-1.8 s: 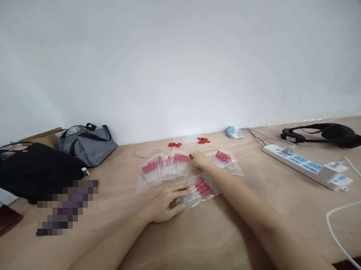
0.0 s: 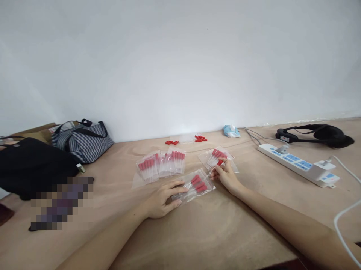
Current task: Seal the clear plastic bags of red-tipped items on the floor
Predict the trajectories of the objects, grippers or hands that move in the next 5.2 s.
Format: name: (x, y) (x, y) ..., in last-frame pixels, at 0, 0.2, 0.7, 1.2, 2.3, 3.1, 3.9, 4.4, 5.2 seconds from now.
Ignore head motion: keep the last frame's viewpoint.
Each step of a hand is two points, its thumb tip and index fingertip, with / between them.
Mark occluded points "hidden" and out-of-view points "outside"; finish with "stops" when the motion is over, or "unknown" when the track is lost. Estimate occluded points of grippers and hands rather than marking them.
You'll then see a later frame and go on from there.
clear bag of red-tipped droppers: (195, 186) (194, 186) (194, 186) (193, 186) (193, 186) (204, 170) (195, 164) (196, 161) (196, 160)
red-tipped clear dropper: hidden (213, 170) (201, 176) hidden hidden hidden hidden hidden hidden
left hand: (180, 202)/(188, 191) (180, 202)/(189, 190) (180, 202)/(187, 184) (180, 202)/(187, 184) (181, 204)/(188, 191) (180, 198)/(186, 185) (186, 174)/(189, 171) (189, 171)/(191, 168) (186, 168)/(189, 168)

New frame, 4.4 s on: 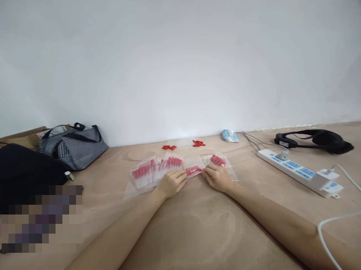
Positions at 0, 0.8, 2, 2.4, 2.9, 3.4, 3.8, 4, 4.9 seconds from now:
left hand: (187, 180)/(188, 176) (183, 176)/(187, 176) (184, 176)/(187, 174) (181, 176)/(186, 173) (183, 175)/(187, 173) (183, 174)/(186, 173) (184, 175)/(186, 174) (184, 175)/(186, 174) (193, 181)/(194, 171)
right hand: (204, 173)/(202, 174) (207, 173)/(203, 174) (190, 176)/(189, 174) (199, 172)/(197, 172) (198, 173)/(196, 172) (198, 172)/(195, 172) (189, 175)/(187, 173) (193, 174)/(191, 173) (222, 153)/(227, 157)

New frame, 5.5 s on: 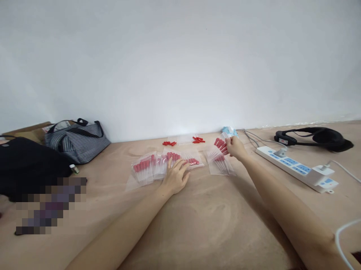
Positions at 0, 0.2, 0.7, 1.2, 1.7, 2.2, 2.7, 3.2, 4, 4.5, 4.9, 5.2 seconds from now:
clear bag of red-tipped droppers: (218, 149) (218, 140) (192, 163) (193, 163) (193, 163) (191, 162) (190, 163) (192, 162) (197, 160) (203, 157) stops
clear bag of red-tipped droppers: (221, 165) (221, 165) (221, 165) (221, 165) (221, 165) (221, 165) (221, 165) (221, 165) (219, 162) (228, 156) (213, 136) (190, 161)
left hand: (188, 173)/(191, 166) (187, 173)/(189, 166) (186, 174)/(190, 167) (185, 172)/(188, 172) (185, 172)/(188, 171) (187, 172)/(188, 173) (187, 172)/(188, 173) (183, 170)/(187, 169) (191, 172)/(196, 162) (198, 165)/(206, 161) (190, 157)/(192, 144) (185, 165)/(188, 158)
right hand: (224, 141)/(225, 144) (220, 136)/(222, 137) (202, 168)/(198, 168) (208, 168)/(205, 169) (208, 169)/(204, 170) (194, 171)/(192, 171) (195, 170)/(193, 171) (207, 163)/(208, 166) (217, 153)/(224, 157) (230, 144)/(235, 149) (222, 138)/(223, 139) (204, 159)/(206, 158)

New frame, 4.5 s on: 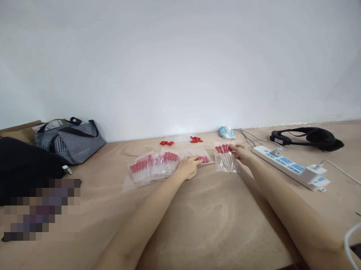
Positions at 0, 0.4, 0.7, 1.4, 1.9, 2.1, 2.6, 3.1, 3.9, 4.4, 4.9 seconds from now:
clear bag of red-tipped droppers: (226, 157) (211, 137) (191, 161) (192, 163) (192, 162) (192, 162) (192, 162) (191, 162) (191, 161) (192, 162) (195, 161)
left hand: (196, 165)/(203, 161) (188, 157)/(190, 144) (182, 166)/(186, 159) (183, 172)/(186, 171) (184, 171)/(186, 170) (185, 171)/(186, 170) (184, 171)/(186, 171) (191, 171)/(193, 170) (189, 169)/(190, 169) (188, 169)/(186, 170) (185, 169)/(188, 166)
right hand: (227, 144)/(232, 149) (219, 138)/(221, 139) (201, 159)/(204, 158) (205, 168)/(203, 169) (206, 165)/(203, 168) (205, 166)/(202, 167) (205, 165)/(203, 167) (198, 168)/(196, 169) (202, 167)/(200, 168) (204, 166)/(202, 167) (208, 164)/(204, 166)

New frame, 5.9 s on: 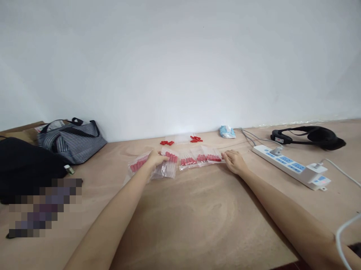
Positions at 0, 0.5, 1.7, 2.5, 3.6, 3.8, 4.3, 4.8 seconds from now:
clear bag of red-tipped droppers: (169, 163) (177, 157) (189, 162) (188, 160) stops
left hand: (171, 159)/(165, 155) (178, 155)/(176, 151) (181, 171)/(184, 170) (189, 169)/(191, 168) (185, 169)/(185, 169) (183, 168)/(183, 170) (168, 156)/(165, 151) (168, 157)/(163, 154)
right hand: (222, 155)/(223, 161) (185, 149)/(186, 151) (201, 166)/(202, 168) (198, 166)/(198, 168) (201, 166)/(200, 167) (201, 165)/(200, 166) (199, 162)/(197, 163) (201, 164)/(198, 164)

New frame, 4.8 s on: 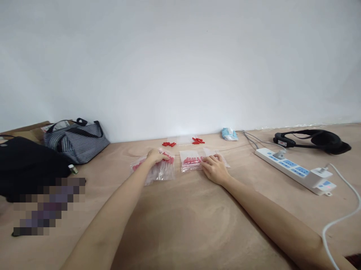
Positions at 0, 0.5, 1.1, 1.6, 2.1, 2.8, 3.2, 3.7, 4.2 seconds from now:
clear bag of red-tipped droppers: (164, 165) (177, 148) (184, 170) (176, 174) stops
left hand: (170, 158)/(165, 155) (184, 152)/(181, 145) (182, 174)/(187, 171) (166, 185)/(169, 185) (166, 187)/(169, 187) (166, 187)/(168, 187) (168, 185)/(171, 185) (179, 183)/(182, 182) (175, 183)/(177, 183)
right hand: (203, 166)/(201, 166) (196, 158)/(197, 143) (193, 174)/(188, 168) (189, 179)/(189, 182) (191, 178)/(190, 181) (190, 178)/(188, 180) (187, 179)/(186, 181) stops

